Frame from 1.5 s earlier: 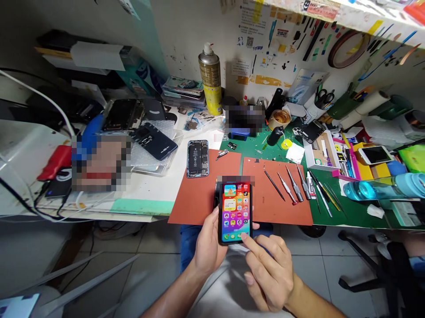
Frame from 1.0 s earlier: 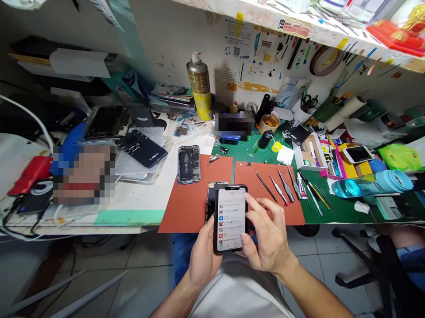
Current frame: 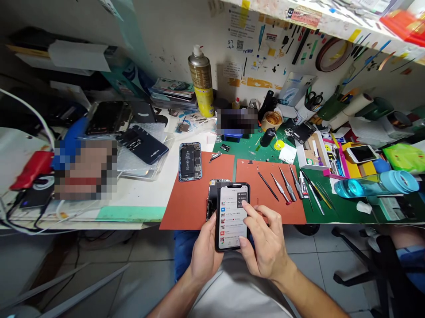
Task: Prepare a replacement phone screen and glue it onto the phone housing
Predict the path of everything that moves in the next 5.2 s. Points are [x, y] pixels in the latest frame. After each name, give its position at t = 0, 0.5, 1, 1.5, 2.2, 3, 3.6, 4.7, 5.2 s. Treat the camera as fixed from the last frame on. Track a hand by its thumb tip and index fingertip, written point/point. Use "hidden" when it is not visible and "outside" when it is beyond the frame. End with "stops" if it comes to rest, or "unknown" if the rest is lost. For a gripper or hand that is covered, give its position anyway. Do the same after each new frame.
smartphone in black case: [233, 216] [251, 237] [212, 226] [209, 226] [208, 229] [176, 252] [176, 251] [175, 254] [182, 249]
replacement phone screen: [213, 198] [213, 198] [213, 198] [213, 198] [213, 198] [213, 198] [213, 198] [230, 197] [242, 204]
left hand: [215, 212]/[231, 203] [237, 225]/[259, 224] [199, 218]/[221, 216] [197, 220]/[218, 215] [194, 222]/[217, 215] [163, 249]/[181, 252] [159, 245]/[188, 241] [169, 249]/[190, 245] unknown
right hand: [247, 236]/[242, 222] [269, 239]/[252, 234] [227, 226]/[212, 226] [223, 226]/[209, 226] [222, 231]/[211, 239] [208, 246]/[198, 258] [217, 233]/[227, 235] [247, 209]/[236, 209] [265, 208]/[237, 216]

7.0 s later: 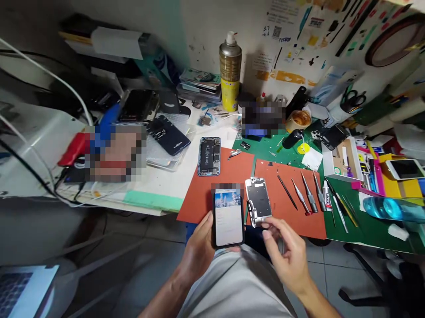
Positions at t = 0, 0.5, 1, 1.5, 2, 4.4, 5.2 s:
smartphone in black case: [228, 216] [235, 217] [237, 218] [236, 219] [236, 218] hidden [201, 210]
right hand: [269, 232]/[265, 221] [241, 238]/[241, 216] [245, 236]/[240, 216] [244, 242]/[240, 216] [243, 244]/[241, 216] [373, 140]/[376, 141] unknown

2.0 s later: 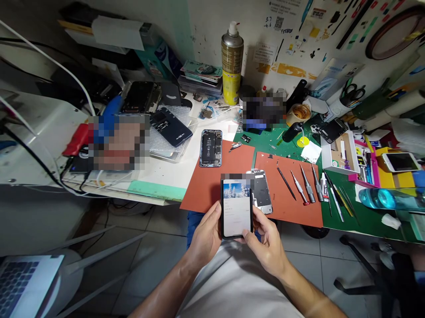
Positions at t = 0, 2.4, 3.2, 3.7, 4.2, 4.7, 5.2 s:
smartphone in black case: [236, 207] hidden [203, 199] stops
blue marker pen: hidden hidden hidden [270, 260] [272, 268] [278, 247] [297, 241]
small blue marker cap: hidden hidden hidden [260, 228] [268, 238] [269, 242] [270, 247]
right hand: [244, 228]/[241, 205] [368, 133]/[372, 134] unknown

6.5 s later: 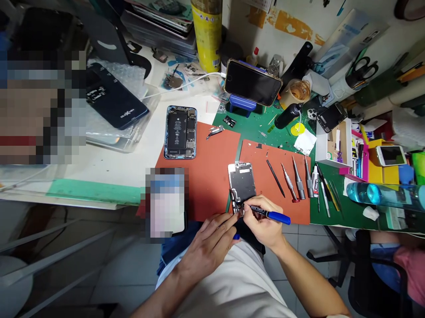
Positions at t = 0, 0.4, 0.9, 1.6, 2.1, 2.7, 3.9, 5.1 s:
blue marker pen: [267, 214] [278, 215] [267, 212] [264, 210] [265, 211] [265, 211] [265, 210] [272, 248]
small blue marker cap: [236, 237] [236, 236] [235, 237] [234, 236] [234, 236] [234, 235] [234, 236] [240, 245]
left hand: [233, 233]/[237, 233] [232, 232]/[237, 232] [232, 234]/[237, 232] [232, 234]/[237, 230] [232, 233]/[238, 230] [232, 233]/[237, 229] [232, 234]/[236, 230] [236, 248]/[243, 244]
right hand: [246, 205]/[244, 208] [255, 204]/[252, 206] [247, 202]/[243, 204] [245, 199]/[241, 204] [245, 201]/[241, 205] [246, 201]/[242, 205] [246, 200]/[242, 204] [250, 252]/[249, 251]

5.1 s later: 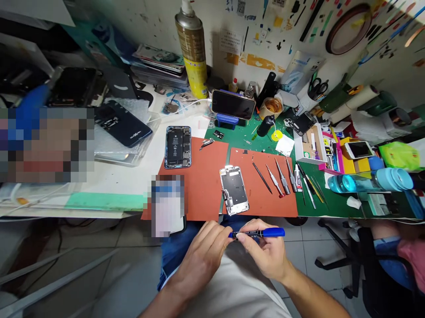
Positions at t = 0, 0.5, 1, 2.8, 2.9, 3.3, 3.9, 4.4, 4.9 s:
smartphone in black case: [169, 207] [169, 207] [169, 207] [169, 207] [169, 207] [169, 207] [165, 210] [178, 232] [199, 237]
blue marker pen: [259, 233] [296, 198] [254, 226] hidden hidden hidden hidden hidden hidden
small blue marker cap: [232, 235] [272, 205] [236, 244] hidden hidden hidden hidden hidden hidden
left hand: [229, 237]/[235, 234] [237, 239]/[243, 223] [232, 248]/[236, 238] unknown
right hand: [239, 237]/[239, 238] [289, 197]/[276, 202] [247, 232]/[238, 240] unknown

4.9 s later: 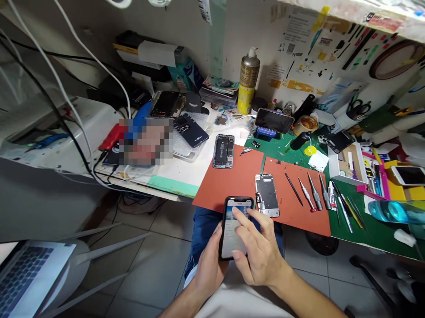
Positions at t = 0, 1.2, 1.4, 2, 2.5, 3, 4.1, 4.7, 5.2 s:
smartphone in black case: [236, 228] [223, 219] [222, 219] [222, 222] [217, 225] [231, 228] [244, 227] [244, 227] [247, 223]
replacement phone screen: [267, 195] [264, 194] [265, 194] [274, 189] [250, 194] [253, 183] stops
left hand: [221, 225]/[231, 215] [211, 220]/[220, 205] [210, 221]/[218, 205] [211, 218]/[217, 206] [206, 222]/[212, 209] [220, 223]/[229, 211] [232, 220]/[243, 214] [232, 218]/[243, 212] [235, 213]/[247, 207]
right hand: [236, 248]/[231, 231] [257, 213]/[268, 201] [262, 216]/[271, 202] [288, 208]/[280, 214] [260, 211]/[248, 222] [273, 228]/[262, 229] [264, 241]/[256, 229] [276, 243]/[265, 234] [272, 231]/[262, 216]

